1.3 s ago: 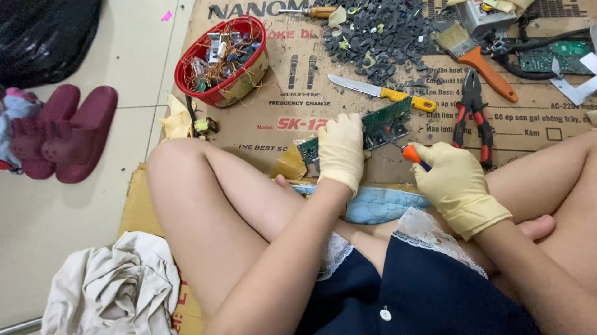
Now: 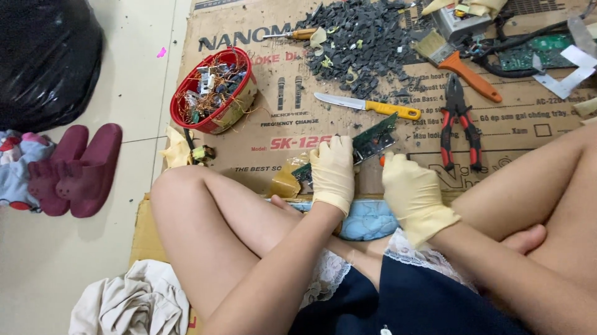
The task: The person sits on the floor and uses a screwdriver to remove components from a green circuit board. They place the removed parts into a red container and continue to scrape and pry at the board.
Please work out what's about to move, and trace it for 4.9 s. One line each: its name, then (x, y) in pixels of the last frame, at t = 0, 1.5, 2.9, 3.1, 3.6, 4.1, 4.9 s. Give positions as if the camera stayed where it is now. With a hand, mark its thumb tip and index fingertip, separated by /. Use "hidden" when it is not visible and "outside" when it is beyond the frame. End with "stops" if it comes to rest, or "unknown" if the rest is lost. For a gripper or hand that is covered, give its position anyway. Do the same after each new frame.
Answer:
left hand: (356, 174)/(347, 147) (364, 170)/(348, 146) (355, 169)/(337, 147) (373, 162)/(342, 150) (351, 138)/(335, 159) (355, 136)/(333, 151) (354, 140)/(340, 150)
right hand: (395, 169)/(390, 153) (385, 167)/(391, 159) (378, 156)/(384, 166) (378, 154)/(381, 165) (378, 159)/(378, 169) (378, 176)/(380, 162) (394, 159)/(401, 158)

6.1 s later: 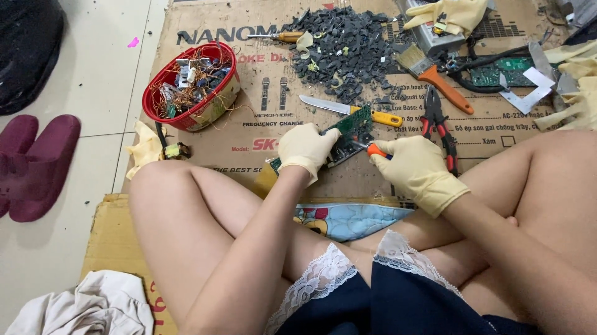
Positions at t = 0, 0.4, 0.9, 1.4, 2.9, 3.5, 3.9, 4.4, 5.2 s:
orange and blue screwdriver: (376, 151) (370, 136) (367, 141) (376, 149) (368, 149) (369, 148) (369, 149) (371, 155) (367, 158)
right hand: (375, 159)/(374, 143) (369, 142)/(370, 132) (364, 148)/(369, 144) (373, 155)/(376, 146) (367, 152)/(379, 153) (369, 152)/(377, 157) (367, 153)/(378, 159) (368, 160)/(376, 159) (363, 158)/(363, 170)

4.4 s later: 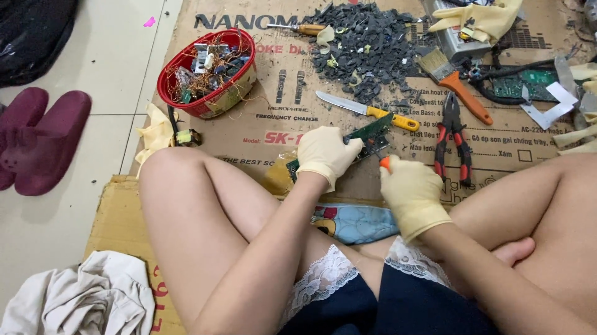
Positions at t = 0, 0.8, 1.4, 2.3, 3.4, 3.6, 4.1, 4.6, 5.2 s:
orange and blue screwdriver: (385, 163) (381, 166) (379, 172) (383, 165) (386, 164) (382, 166) (378, 170) (371, 151) (376, 159)
left hand: (357, 143)/(337, 151) (360, 143)/(339, 151) (356, 141)/(336, 151) (355, 141)/(335, 151) (354, 141)/(334, 152) (354, 144)/(336, 152) (354, 146)/(335, 153) (361, 126)/(341, 146) (349, 121)/(334, 136)
right hand: (382, 168)/(390, 167) (377, 166)/(376, 177) (378, 161)/(374, 184) (378, 166)/(380, 187) (376, 170)/(386, 180) (374, 172)/(382, 183) (373, 168)/(376, 183) (355, 160)/(368, 167) (370, 164)/(383, 172)

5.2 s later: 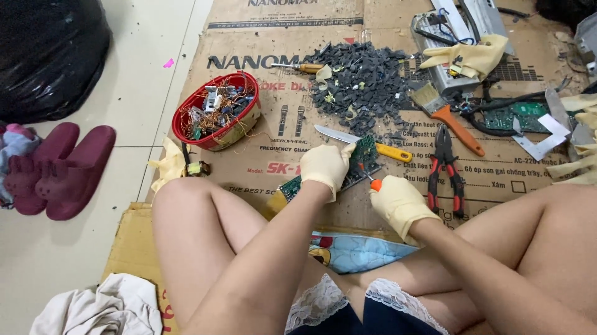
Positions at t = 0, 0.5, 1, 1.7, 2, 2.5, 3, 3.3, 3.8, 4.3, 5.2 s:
green circuit board: (333, 170) (335, 173) (337, 169) (333, 182) (335, 181) (323, 180) (316, 181) stops
orange and blue screwdriver: (377, 185) (376, 188) (377, 191) (396, 174) (408, 178) (386, 174) (360, 164) (358, 168) (355, 174) (361, 166) (372, 152)
left hand: (347, 151)/(335, 163) (346, 154)/(334, 164) (353, 153)/(338, 164) (343, 151)/(321, 172) (350, 158)/(327, 175) (271, 152)/(275, 164) (298, 166)/(290, 174) stops
right hand: (370, 190)/(385, 198) (371, 191)/(383, 200) (367, 195)/(379, 200) (383, 177)/(393, 187) (401, 186)/(410, 189) (385, 182)/(397, 187) (357, 165)/(376, 164) (336, 174)/(357, 168) (350, 172)/(372, 184) (329, 167)/(334, 177) (370, 148)/(388, 140)

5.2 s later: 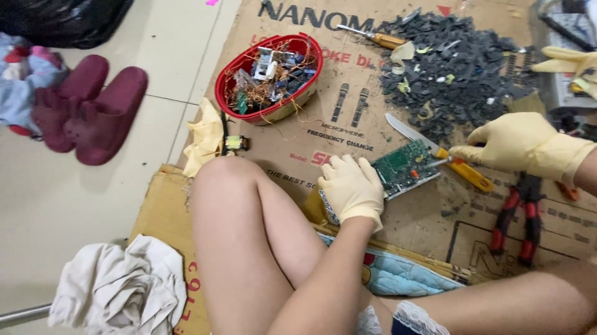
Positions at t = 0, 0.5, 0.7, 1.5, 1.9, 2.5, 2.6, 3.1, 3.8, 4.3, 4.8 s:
orange and blue screwdriver: (455, 159) (442, 171) (446, 174) (452, 176) (448, 183) (436, 175) (437, 176) (441, 184) stops
right hand: (457, 156)/(480, 149) (441, 173)/(472, 179) (437, 176)/(478, 189) (443, 177)/(475, 208) (437, 188)/(473, 204) (438, 180)/(469, 186) (429, 176)/(467, 183) (432, 186)/(464, 201) (435, 175)/(445, 184) (430, 175)/(462, 186) (431, 183)/(463, 205)

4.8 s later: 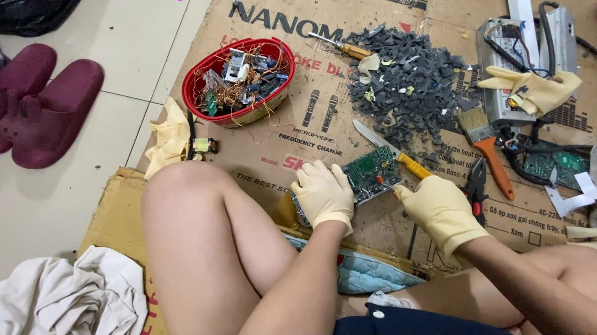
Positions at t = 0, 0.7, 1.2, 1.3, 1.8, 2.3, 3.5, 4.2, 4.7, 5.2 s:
green circuit board: (348, 183) (349, 183) (353, 186) (352, 185) (352, 184) (347, 176) (349, 177) (348, 181) (354, 175) (360, 178)
orange and blue screwdriver: (398, 190) (407, 197) (407, 198) (403, 197) (407, 191) (401, 197) (401, 191) stops
red and black pliers: (473, 198) (473, 198) (473, 198) (473, 198) (473, 198) (473, 198) (473, 198) (473, 198) (484, 201) (460, 218)
left hand: (338, 168)/(324, 171) (341, 167)/(325, 171) (345, 175)/(324, 176) (347, 164)/(323, 167) (342, 151)/(317, 129) (330, 146)/(313, 123) (340, 147)/(319, 124) (342, 146)/(319, 125) (340, 148)/(317, 123) (348, 148)/(324, 125)
right hand: (394, 188)/(421, 209) (399, 197)/(413, 215) (396, 192)/(413, 204) (392, 191)/(408, 199) (393, 188)/(412, 190) (397, 198)/(398, 227) (379, 168)/(397, 168) (378, 164)/(386, 167) (443, 205)/(480, 232) (451, 213)/(451, 211)

